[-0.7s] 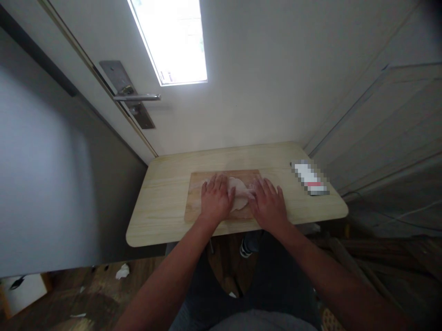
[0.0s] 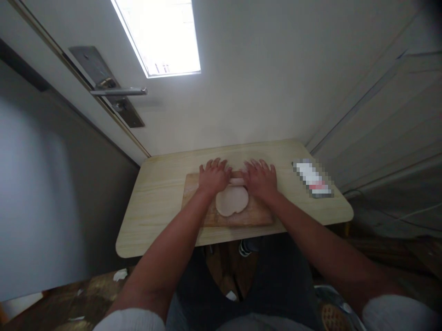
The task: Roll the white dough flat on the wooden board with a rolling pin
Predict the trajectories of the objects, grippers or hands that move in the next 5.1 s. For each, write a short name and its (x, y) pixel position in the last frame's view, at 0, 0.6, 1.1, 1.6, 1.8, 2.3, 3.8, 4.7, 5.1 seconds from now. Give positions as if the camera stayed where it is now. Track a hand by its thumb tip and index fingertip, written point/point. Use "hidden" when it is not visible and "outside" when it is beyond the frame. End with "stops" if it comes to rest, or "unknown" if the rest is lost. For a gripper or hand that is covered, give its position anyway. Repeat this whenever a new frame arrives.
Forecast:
wooden rolling pin: (236, 182) (238, 201) (271, 187) (255, 187) (246, 188) (235, 197) (236, 185) (239, 192) (238, 185)
white dough: (232, 200) (233, 196) (233, 197) (225, 202) (225, 206) (229, 200) stops
left hand: (230, 169)/(227, 161) (237, 208)/(235, 191) (234, 195)/(231, 175) (218, 187)/(220, 188) (211, 196)/(213, 194) (212, 202)/(213, 197) (226, 167)/(222, 167) (229, 176)/(226, 169) (231, 166)/(228, 161)
right hand: (243, 171)/(245, 163) (248, 210)/(252, 196) (279, 205)/(281, 205) (265, 205)/(268, 205) (257, 204)/(260, 204) (249, 210)/(253, 205) (255, 174)/(255, 167) (258, 186)/(259, 176) (256, 175)/(257, 166)

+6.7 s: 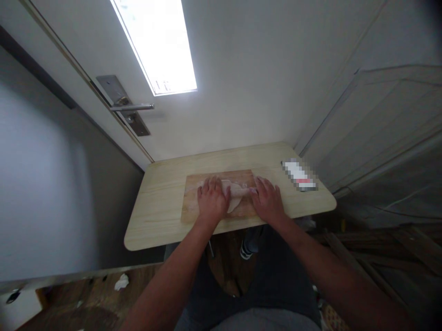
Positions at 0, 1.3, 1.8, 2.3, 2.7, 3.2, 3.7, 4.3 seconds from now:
wooden rolling pin: (235, 192) (229, 184) (229, 182) (237, 179) (238, 180) (237, 179) (234, 182) (236, 185)
left hand: (228, 188)/(221, 179) (226, 175)/(221, 171) (223, 192)/(206, 177) (229, 209)/(226, 181) (225, 209)/(219, 186) (223, 204)/(217, 188) (223, 171)/(221, 167) (229, 174)/(227, 170)
right hand: (252, 191)/(254, 179) (240, 173)/(241, 170) (243, 189)/(244, 183) (249, 190)/(250, 183) (251, 190)/(251, 184) (250, 189)/(249, 183) (247, 190)/(245, 180) (245, 179)/(247, 172)

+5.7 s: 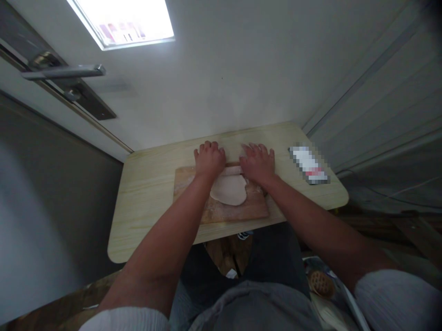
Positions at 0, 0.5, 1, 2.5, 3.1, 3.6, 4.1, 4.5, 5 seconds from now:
wooden rolling pin: (231, 171) (233, 176) (236, 185) (231, 168) (231, 170) (232, 174) (235, 186) (236, 191) (234, 178)
left hand: (222, 149)/(219, 149) (223, 161)/(219, 155) (227, 172)/(223, 164) (223, 150)/(220, 146) (223, 153)/(219, 150) (225, 161)/(221, 154) (229, 177)/(223, 168) (230, 186)/(221, 171) (228, 167)/(224, 158)
right hand: (242, 156)/(243, 145) (244, 165)/(246, 154) (248, 179)/(250, 167) (240, 152)/(243, 141) (241, 155)/(243, 144) (242, 162)/(245, 151) (245, 179)/(248, 167) (247, 190)/(252, 174) (244, 170)/(247, 159)

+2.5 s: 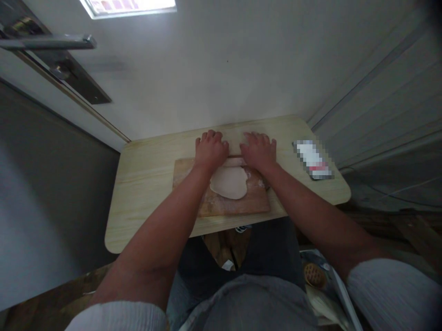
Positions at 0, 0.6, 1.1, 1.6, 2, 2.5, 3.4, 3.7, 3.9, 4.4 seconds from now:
wooden rolling pin: (233, 162) (233, 163) (234, 168) (237, 180) (238, 185) (236, 172) (233, 162) (234, 164) (235, 166) (238, 173)
left hand: (225, 142)/(222, 138) (225, 145)/(221, 142) (227, 153)/(223, 146) (232, 170)/(225, 160) (232, 180)/(223, 164) (230, 160)/(226, 151) (229, 143)/(224, 140) (229, 148)/(224, 144) (229, 153)/(224, 147) (231, 169)/(226, 158)
right hand: (243, 145)/(246, 134) (244, 148)/(247, 137) (245, 156)/(248, 144) (248, 173)/(251, 160) (249, 184)/(255, 168) (247, 164)/(250, 152) (244, 148)/(247, 138) (244, 152)/(248, 143) (246, 157)/(248, 147) (247, 172)/(251, 160)

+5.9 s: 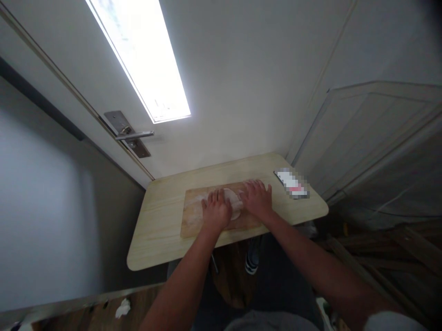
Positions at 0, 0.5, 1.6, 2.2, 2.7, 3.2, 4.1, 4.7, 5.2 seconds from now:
wooden rolling pin: (235, 204) (231, 200) (230, 198) (237, 207) (230, 198) (227, 195) (235, 207) (226, 195) (229, 204)
left hand: (227, 200)/(222, 190) (225, 193)/(220, 185) (223, 188)/(219, 184) (234, 204)/(226, 191) (225, 188)/(220, 182) (220, 182)/(217, 180) (232, 205)/(222, 194) (220, 179)/(216, 180) (223, 194)/(217, 187)
right hand: (241, 192)/(244, 184) (236, 184)/(238, 178) (234, 180)/(237, 176) (244, 196)/(244, 187) (235, 182)/(236, 174) (232, 178)/(235, 172) (242, 196)/(245, 185) (229, 177)/(233, 171) (236, 196)/(239, 185)

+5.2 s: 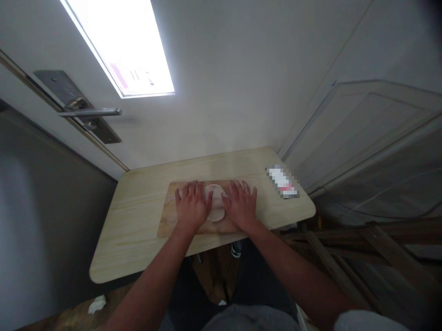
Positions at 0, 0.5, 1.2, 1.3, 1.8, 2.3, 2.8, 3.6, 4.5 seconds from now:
wooden rolling pin: (217, 204) (214, 197) (217, 198) (218, 202) (219, 200) (215, 189) (213, 191) (216, 197) (217, 191)
left hand: (210, 194)/(204, 184) (207, 185)/(201, 180) (212, 190)/(205, 182) (214, 196)/(206, 185) (214, 193)/(207, 182) (208, 174)/(204, 172) (203, 181)/(199, 183) (205, 183)/(203, 179) (208, 174)/(205, 170)
right hand: (224, 195)/(229, 183) (221, 186)/(227, 177) (224, 187)/(227, 179) (226, 195)/(230, 184) (226, 194)/(231, 182) (220, 174)/(226, 165) (220, 178)/(221, 181) (225, 188)/(230, 187) (225, 176)/(230, 169)

